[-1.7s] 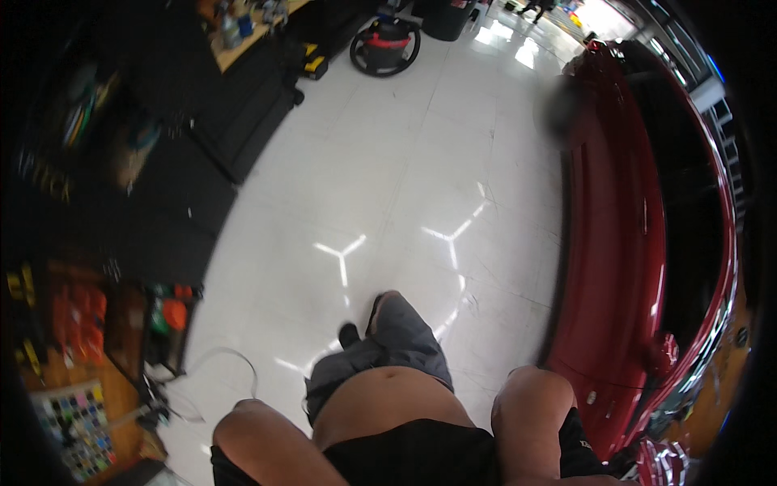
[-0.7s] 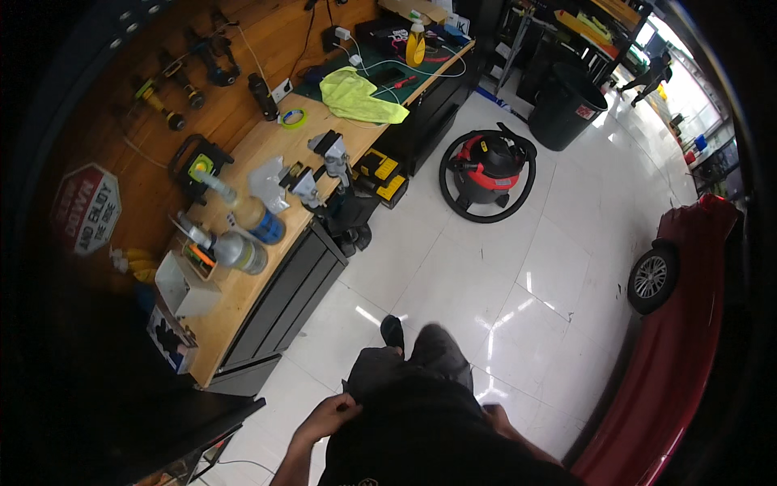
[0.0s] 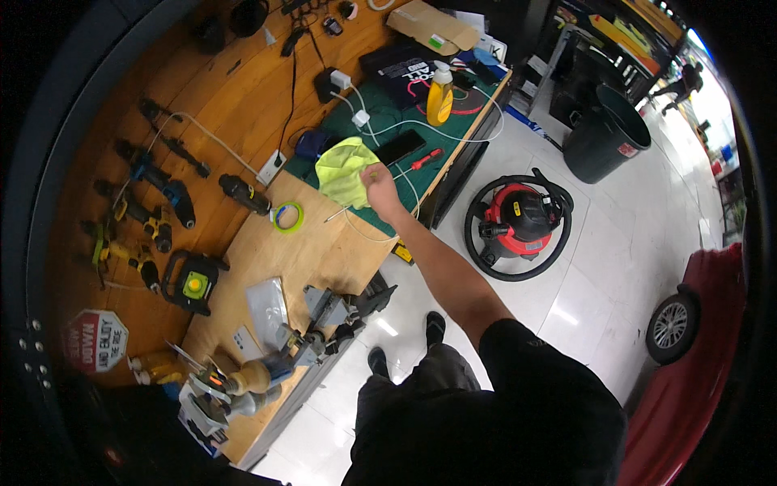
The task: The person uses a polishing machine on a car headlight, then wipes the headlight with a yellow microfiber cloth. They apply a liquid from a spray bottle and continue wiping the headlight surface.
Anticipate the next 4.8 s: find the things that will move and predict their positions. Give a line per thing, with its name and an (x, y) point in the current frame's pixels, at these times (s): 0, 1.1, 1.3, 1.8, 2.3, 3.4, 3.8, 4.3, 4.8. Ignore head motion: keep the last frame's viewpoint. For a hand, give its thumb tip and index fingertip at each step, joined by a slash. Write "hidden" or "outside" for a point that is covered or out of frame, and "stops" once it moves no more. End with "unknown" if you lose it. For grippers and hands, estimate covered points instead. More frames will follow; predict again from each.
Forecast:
yellow microfiber cloth: (346, 171) outside outside outside outside hidden hidden hidden hidden
left hand: (344, 443)/(351, 446) outside outside outside outside unknown
right hand: (361, 172)/(361, 173) outside outside outside outside unknown

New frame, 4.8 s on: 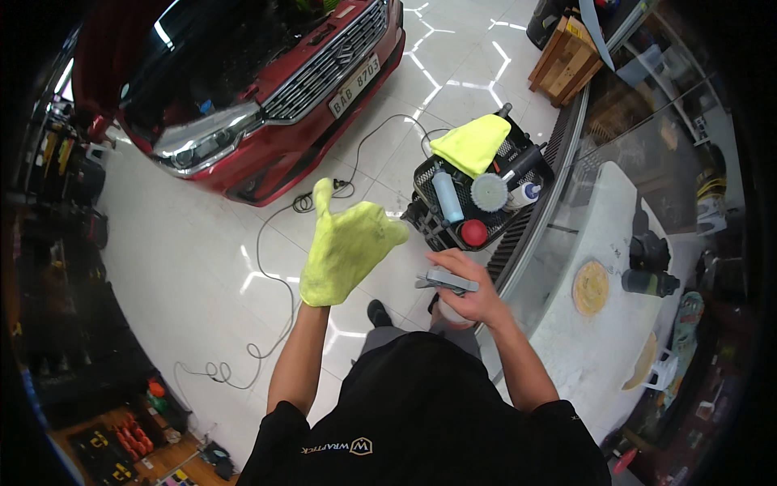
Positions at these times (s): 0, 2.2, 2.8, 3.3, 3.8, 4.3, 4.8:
yellow microfiber cloth: (345, 247) (387, 252) (347, 168) (318, 73) outside outside outside
clear spray bottle with grey trigger: (453, 299) (529, 263) (532, 195) (538, 218) hidden hidden hidden
left hand: (336, 232)/(352, 207) (348, 220)/(365, 220) (321, 155)/(338, 147) (326, 54)/(339, 64) outside outside outside
right hand: (442, 292)/(429, 256) (518, 249)/(523, 241) (535, 210)/(536, 203) (541, 237)/(547, 238) (607, 267)/(611, 278) (611, 79)/(615, 84) (585, 41)/(591, 51)

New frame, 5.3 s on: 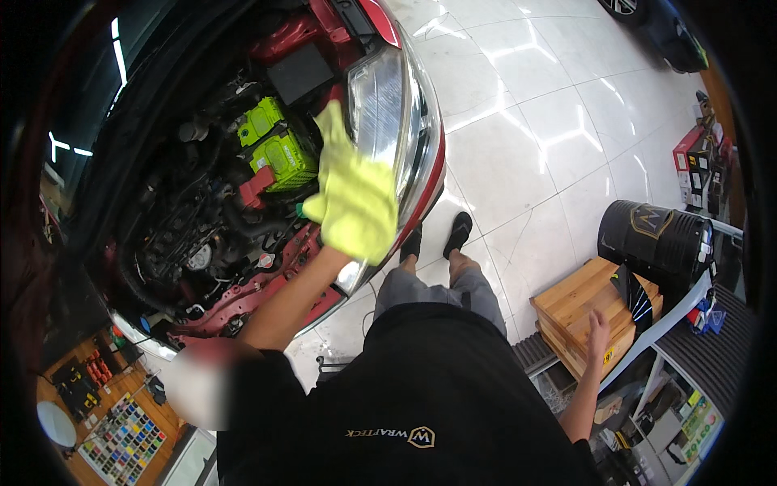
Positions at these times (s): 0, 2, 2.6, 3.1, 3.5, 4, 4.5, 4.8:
yellow microfiber cloth: (353, 194) (359, 215) (374, 184) (370, 186) (366, 198) (367, 169) (369, 187) (368, 174)
left hand: (345, 190)/(360, 178) (377, 206)/(370, 195) (404, 174)/(388, 181) (406, 189)/(382, 173) (391, 204)/(374, 179) (392, 165)/(377, 149) (400, 189)/(381, 169) (405, 164)/(390, 146)
right hand: (592, 314)/(592, 311) (572, 283)/(574, 274) (571, 263)/(570, 252) (576, 257)/(573, 245) (571, 263)/(569, 250) (573, 264)/(571, 251) (567, 221)/(562, 208) (537, 204)/(528, 188)

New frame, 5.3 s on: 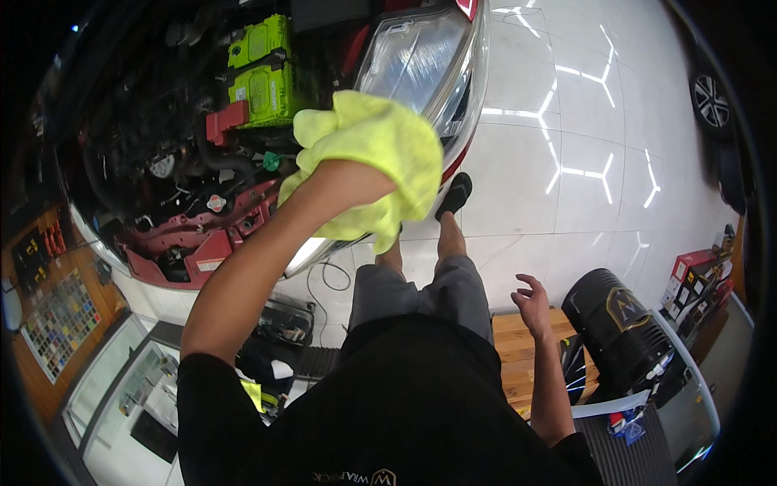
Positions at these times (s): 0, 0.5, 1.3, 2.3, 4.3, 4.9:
yellow microfiber cloth: (370, 158) (380, 149) (382, 142) (344, 169) (388, 358) (495, 351)
left hand: (389, 172)/(398, 151) (392, 163)/(391, 151) (404, 150)/(388, 151) (364, 207)/(360, 205) (228, 371)/(283, 354) (432, 385)/(406, 321)
right hand: (516, 296)/(519, 277) (484, 314)/(492, 296) (497, 311)/(504, 294) (574, 271)/(575, 252) (388, 378)/(379, 323) (471, 345)/(474, 306)

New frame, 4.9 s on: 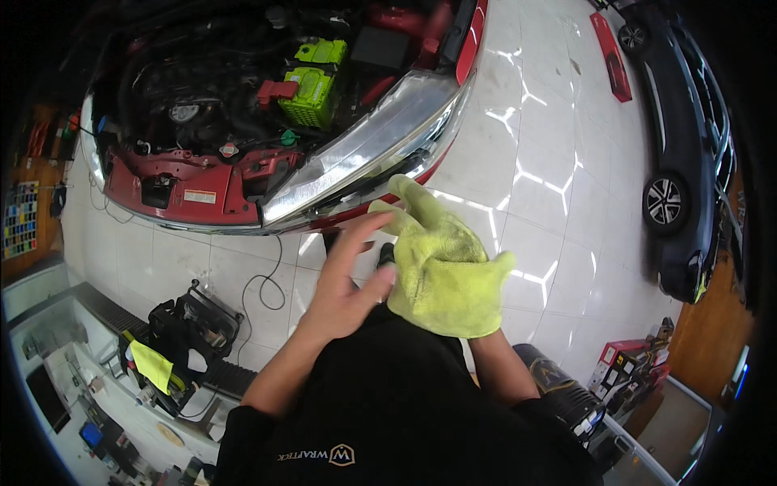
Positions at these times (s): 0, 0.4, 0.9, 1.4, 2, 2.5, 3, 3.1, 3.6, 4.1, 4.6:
yellow microfiber cloth: (444, 270) (428, 233) (406, 194) (406, 188) (400, 193) (403, 190) (444, 158) (440, 167) (434, 167) (450, 153) (453, 147)
left hand: (397, 271)/(385, 222) (425, 245)/(419, 244) (394, 182)/(389, 203) (385, 184)/(379, 193) (383, 187)/(379, 196) (378, 202)/(383, 219) (396, 190)/(403, 217) (395, 196)/(400, 221) (409, 192)/(413, 217) (425, 181)/(431, 209) (415, 184)/(423, 212)
right hand: (426, 260)/(431, 229) (409, 212)/(423, 197) (396, 174)/(411, 165) (392, 169)/(406, 164) (392, 170)/(404, 169) (394, 160)/(405, 161) (417, 139)/(428, 144) (409, 144)/(424, 149) (414, 137)/(431, 139) (431, 129)/(442, 130) (430, 127)/(441, 123)

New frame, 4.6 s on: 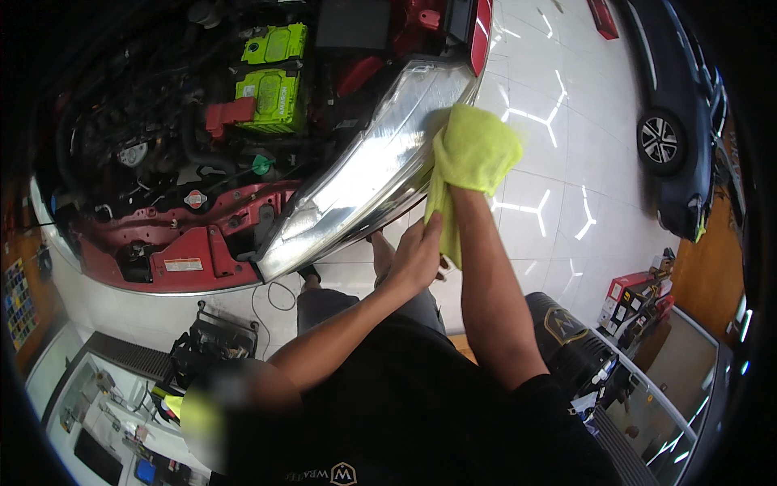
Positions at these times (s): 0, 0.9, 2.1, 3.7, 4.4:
yellow microfiber cloth: (474, 156) (382, 249) (320, 292) (388, 250) (387, 248)
left hand: (435, 211)/(443, 233) (352, 294)/(360, 306) (303, 332)/(313, 346) (349, 321)/(351, 327) (362, 308)/(366, 319)
right hand: (441, 131)/(454, 123) (367, 222)/(373, 216) (321, 260)/(326, 259) (362, 224)/(370, 213) (361, 219)/(372, 208)

